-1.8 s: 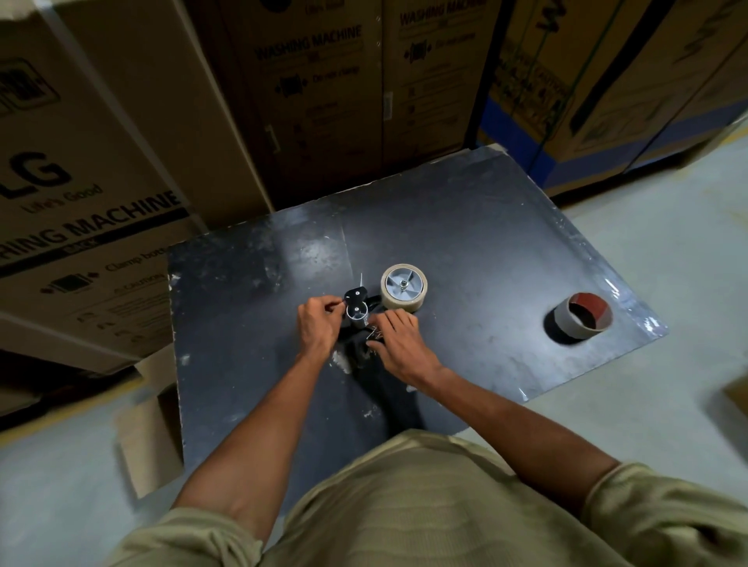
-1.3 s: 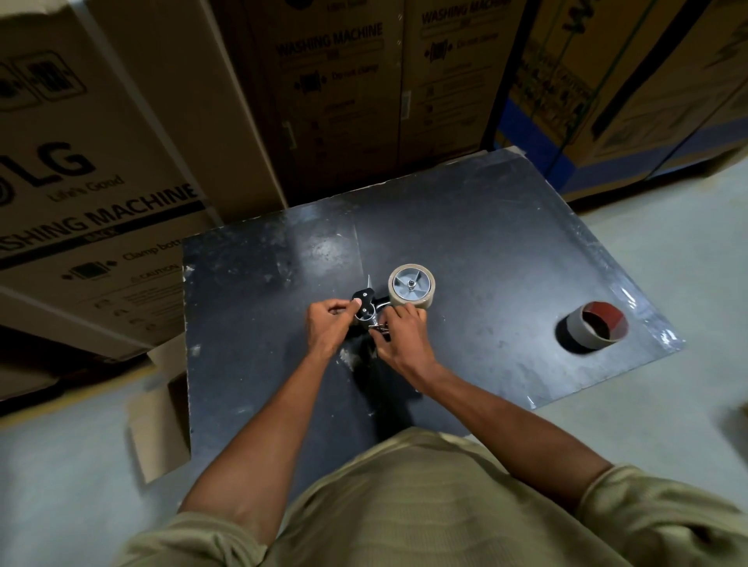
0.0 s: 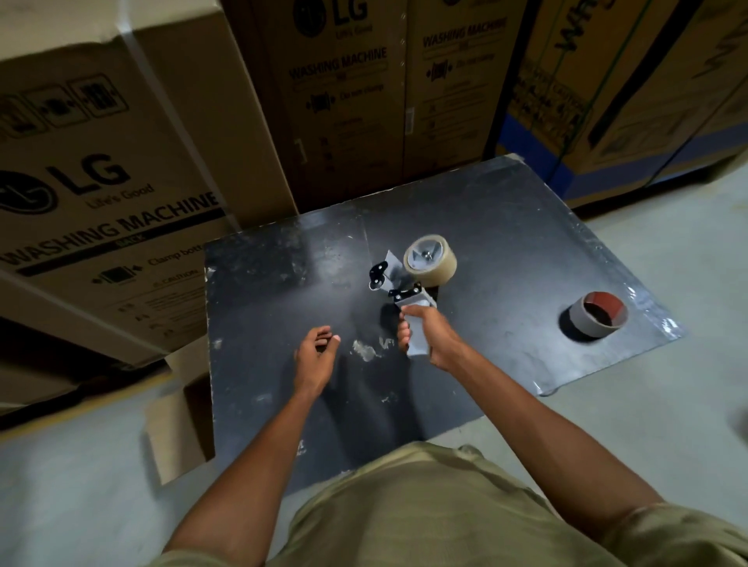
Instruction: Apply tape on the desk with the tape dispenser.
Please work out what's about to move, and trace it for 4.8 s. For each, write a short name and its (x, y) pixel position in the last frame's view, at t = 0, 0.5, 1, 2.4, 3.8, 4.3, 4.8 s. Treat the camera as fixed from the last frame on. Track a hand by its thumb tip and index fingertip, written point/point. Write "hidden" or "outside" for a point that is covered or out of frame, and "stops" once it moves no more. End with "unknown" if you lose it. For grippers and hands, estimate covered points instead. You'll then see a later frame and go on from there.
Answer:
handheld tape dispenser with tan tape roll: (413, 282) (388, 298) (390, 298) (413, 361) (433, 404) (438, 417) (444, 431)
left hand: (336, 340)/(331, 334) (340, 387)/(334, 359) (337, 410)/(326, 378) (360, 444)/(339, 410) (364, 451)/(343, 417) stops
right hand: (402, 316)/(404, 320) (387, 339)/(401, 352) (387, 343)/(402, 352) (416, 416)/(429, 424) (435, 468)/(445, 473) (438, 482)/(444, 484) (447, 498)/(453, 502)

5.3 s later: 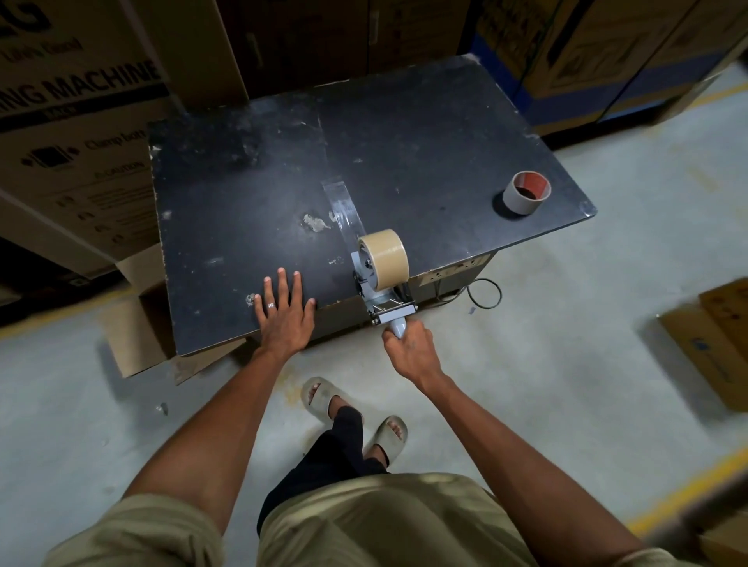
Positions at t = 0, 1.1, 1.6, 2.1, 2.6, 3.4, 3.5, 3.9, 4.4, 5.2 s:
handheld tape dispenser with tan tape roll: (385, 281) (393, 300) (390, 302) (384, 306) (399, 314) (416, 285) (412, 277) (397, 230) (374, 179) (357, 151)
left hand: (311, 300)/(293, 273) (311, 300)/(293, 274) (312, 300)/(293, 273) (312, 300)/(293, 273) (313, 299)/(293, 273) (313, 299)/(294, 271) (315, 296)/(296, 264) (340, 214)/(342, 198) (317, 163)/(313, 146) (308, 144)/(306, 131)
right hand: (387, 334)/(393, 341) (395, 356)/(399, 362) (397, 357)/(403, 367) (395, 360)/(401, 367) (404, 363)/(407, 377) (403, 325)/(407, 330) (400, 318)/(403, 323) (383, 265)/(381, 271) (360, 215)/(360, 223) (347, 182)/(346, 188)

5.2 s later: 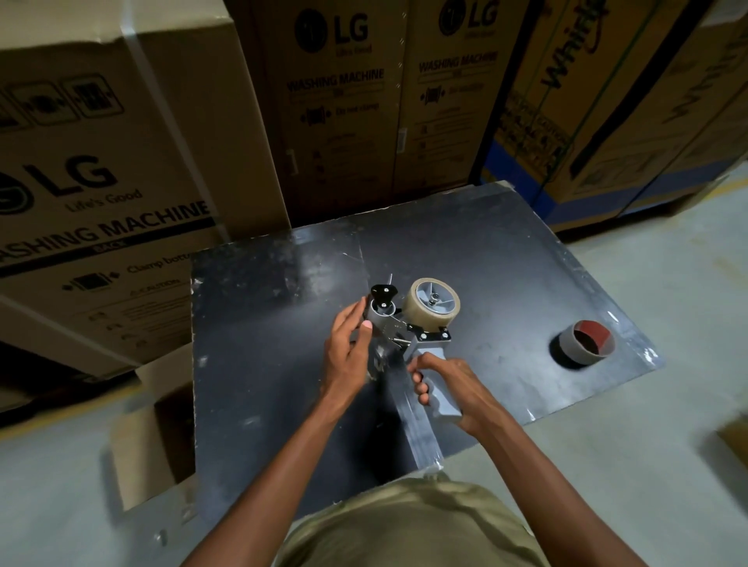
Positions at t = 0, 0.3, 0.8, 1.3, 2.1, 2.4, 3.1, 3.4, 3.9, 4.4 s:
handheld tape dispenser with tan tape roll: (420, 329) (429, 303) (442, 280) (440, 284) (446, 288) (446, 290) (455, 284) (456, 286) (457, 284) (450, 281)
left hand: (367, 321)/(362, 298) (373, 294)/(378, 279) (392, 271)/(388, 259) (390, 277)/(383, 263) (396, 278)/(390, 267) (394, 283)/(395, 273) (409, 300)/(404, 269) (405, 293)/(409, 265) (409, 270)/(408, 264) (399, 263)/(404, 258)
right hand: (410, 367)/(407, 371) (427, 337)/(423, 343) (442, 312)/(439, 316) (441, 317)/(438, 321) (446, 321)/(443, 325) (446, 324)/(444, 327) (449, 316)/(446, 319) (449, 311)/(449, 314) (450, 308)/(449, 312) (447, 305)/(446, 309)

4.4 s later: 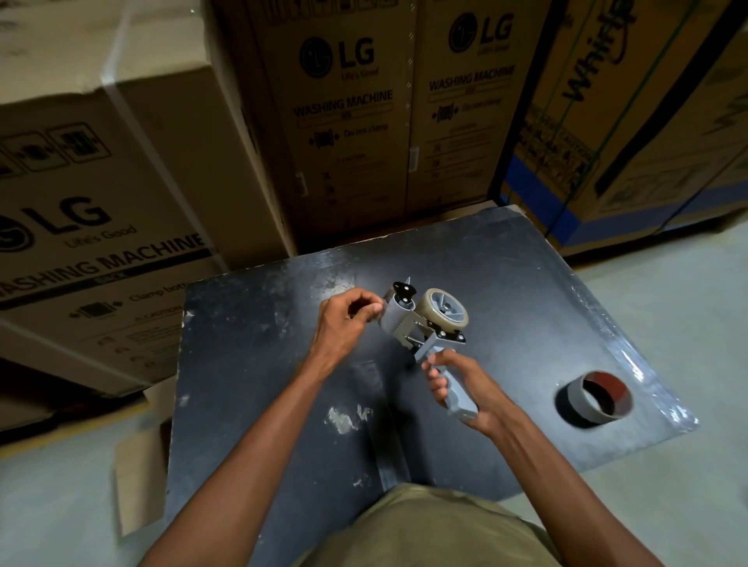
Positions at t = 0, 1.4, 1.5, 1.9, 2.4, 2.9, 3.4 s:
handheld tape dispenser with tan tape roll: (431, 333) (433, 357) (433, 353) (436, 334) (435, 300) (430, 279) (429, 281)
left hand: (377, 310)/(382, 305) (328, 289)/(337, 296) (331, 300)/(341, 305) (340, 315)/(350, 320) (344, 313)/(354, 317) (338, 318)/(347, 320) (343, 319)/(352, 321)
right hand: (425, 361)/(424, 366) (441, 396)/(440, 398) (441, 390)/(441, 393) (439, 365)/(439, 369) (433, 330)/(434, 331) (426, 310)/(427, 312) (420, 304)/(430, 318)

